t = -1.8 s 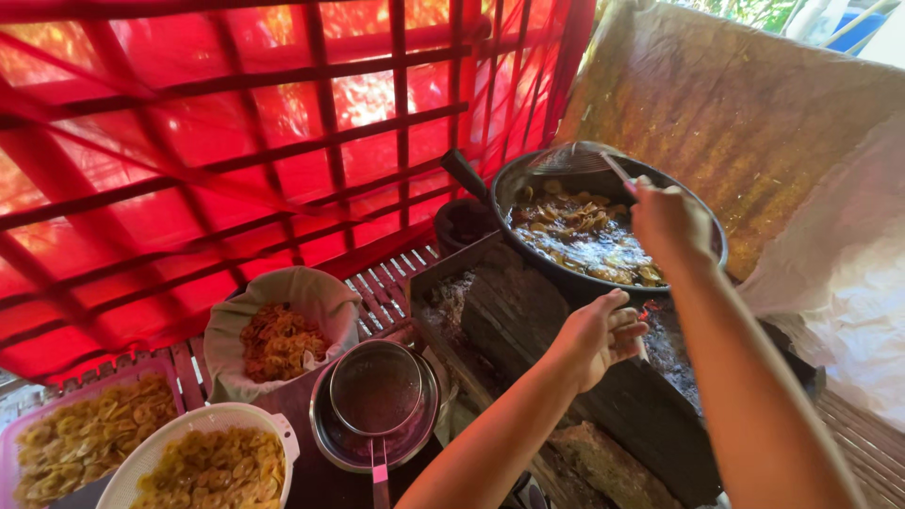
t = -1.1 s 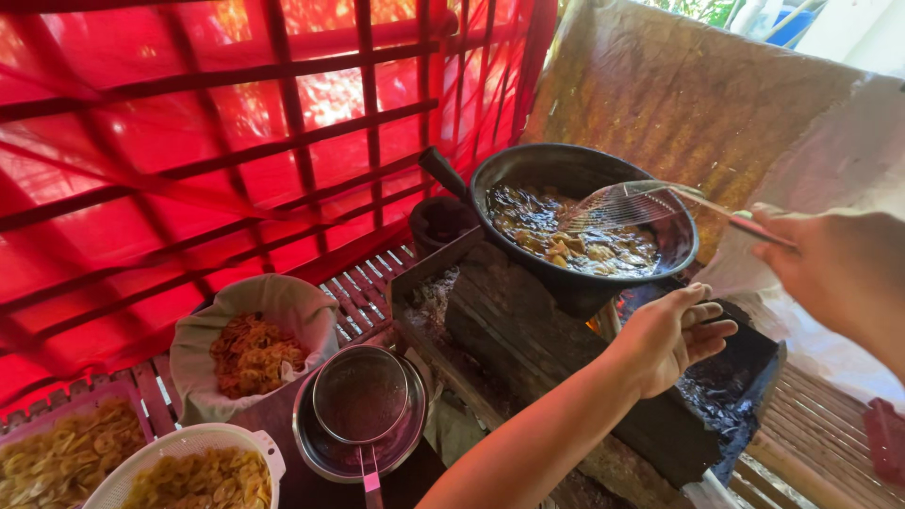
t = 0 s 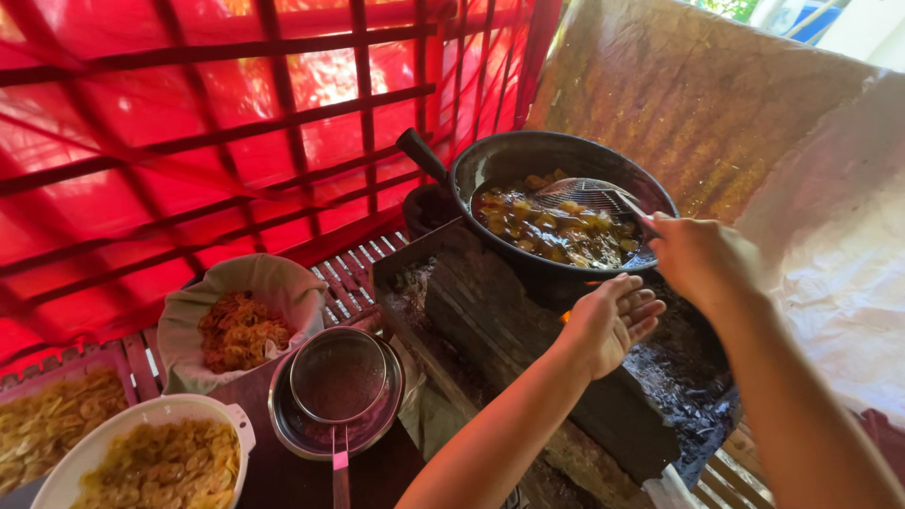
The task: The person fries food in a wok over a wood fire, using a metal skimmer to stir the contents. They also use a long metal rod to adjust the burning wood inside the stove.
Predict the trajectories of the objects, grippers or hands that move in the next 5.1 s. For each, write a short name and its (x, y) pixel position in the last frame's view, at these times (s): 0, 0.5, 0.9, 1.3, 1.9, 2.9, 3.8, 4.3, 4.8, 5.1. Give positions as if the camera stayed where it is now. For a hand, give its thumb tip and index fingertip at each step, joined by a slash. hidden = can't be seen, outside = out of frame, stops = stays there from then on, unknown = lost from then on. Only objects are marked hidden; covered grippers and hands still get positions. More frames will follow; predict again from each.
metal wire skimmer: (601, 195) (628, 227) (605, 185) (580, 167) (631, 211) (560, 177) (594, 174) (566, 181) (672, 200) (634, 206)
left hand: (623, 279)/(640, 280) (625, 291)/(646, 295) (609, 275)/(624, 280) (602, 263)/(614, 268) (644, 278)/(659, 281) (609, 287)/(626, 291) (619, 301)/(642, 307) (609, 298)/(633, 304) (636, 298)/(653, 302) (635, 291)/(655, 296)
right hand: (656, 241)/(654, 222) (698, 274)/(691, 247) (669, 238)/(666, 218) (613, 214)/(615, 199) (712, 258)/(698, 231) (611, 220)/(609, 198) (641, 240)/(642, 215) (618, 235)/(607, 211) (784, 268)/(774, 232) (690, 254)/(690, 234)

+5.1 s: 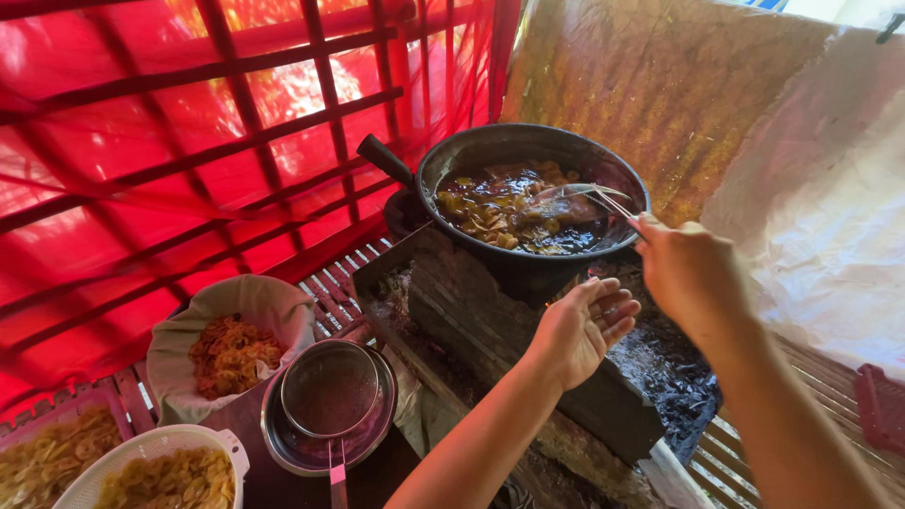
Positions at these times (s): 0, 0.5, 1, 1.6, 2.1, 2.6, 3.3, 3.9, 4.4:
metal wire skimmer: (583, 198) (562, 145) (569, 184) (574, 198) (547, 155) (568, 183) (568, 187) (529, 153) (550, 187)
left hand: (593, 283)/(614, 287) (568, 283)/(590, 286) (572, 277)/(591, 279) (582, 276)/(607, 275) (563, 281)/(588, 283) (574, 288)/(600, 292) (601, 303)/(622, 305) (570, 297)/(590, 293) (581, 305)/(607, 307)
right hand: (639, 243)/(639, 222) (601, 204)/(607, 185) (626, 226)/(622, 208) (611, 257)/(615, 231) (583, 218)/(589, 196) (631, 231)/(620, 206) (612, 244)/(616, 218) (564, 201)/(564, 181) (618, 227)/(609, 205)

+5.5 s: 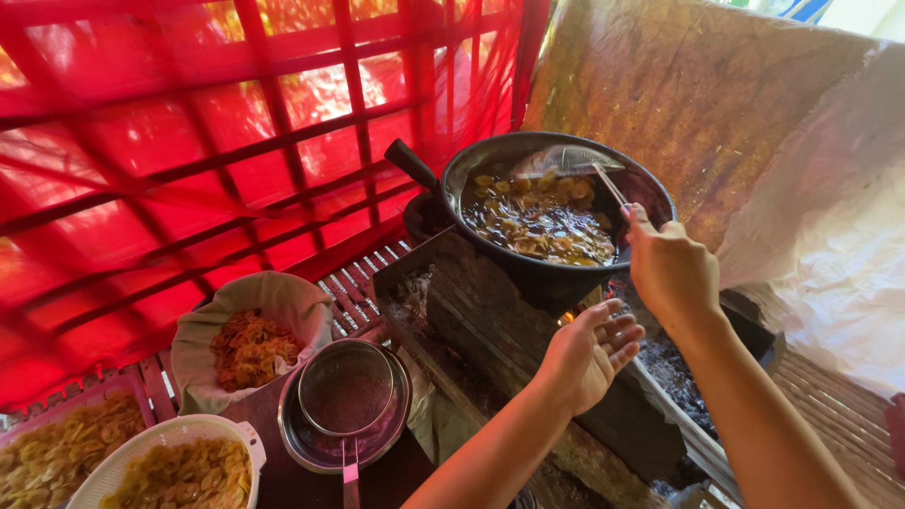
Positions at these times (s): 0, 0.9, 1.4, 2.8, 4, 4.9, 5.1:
metal wire skimmer: (583, 163) (578, 174) (626, 215) (550, 165) (595, 208) (555, 151) (583, 164)
left hand: (600, 308)/(617, 306) (603, 307)/(624, 307) (609, 313)/(633, 311) (576, 298)/(597, 297) (599, 316)/(621, 314) (550, 302)/(577, 300) (562, 302)/(589, 300)
right hand: (633, 232)/(634, 209) (670, 214)/(660, 194) (715, 246)/(711, 230) (584, 218)/(586, 207) (657, 270)/(661, 245) (624, 210)/(623, 187) (648, 216)/(654, 207)

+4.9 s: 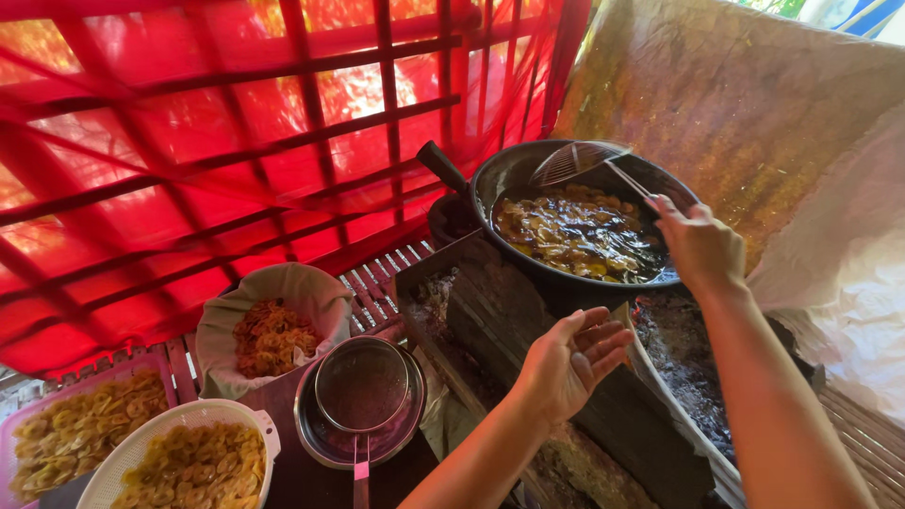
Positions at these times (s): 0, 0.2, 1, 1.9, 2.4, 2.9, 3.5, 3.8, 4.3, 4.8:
metal wire skimmer: (591, 158) (619, 173) (646, 210) (582, 167) (527, 190) (611, 195) (671, 216) (628, 208) (614, 157) (611, 200)
left hand: (577, 314)/(604, 313) (589, 314)/(618, 314) (609, 328)/(635, 330) (601, 329)/(626, 330) (587, 326)/(610, 328) (609, 331)/(638, 333) (631, 342)/(659, 347) (627, 341)/(655, 345) (616, 339)/(642, 343) (613, 334)/(640, 338)
right hand: (660, 223)/(660, 199) (685, 232)/(692, 222) (773, 274)/(780, 243) (651, 226)/(639, 204) (623, 229)/(594, 220) (733, 242)/(693, 221) (773, 291)/(755, 258) (694, 275)/(695, 243) (660, 223)/(669, 196) (684, 241)/(682, 226)

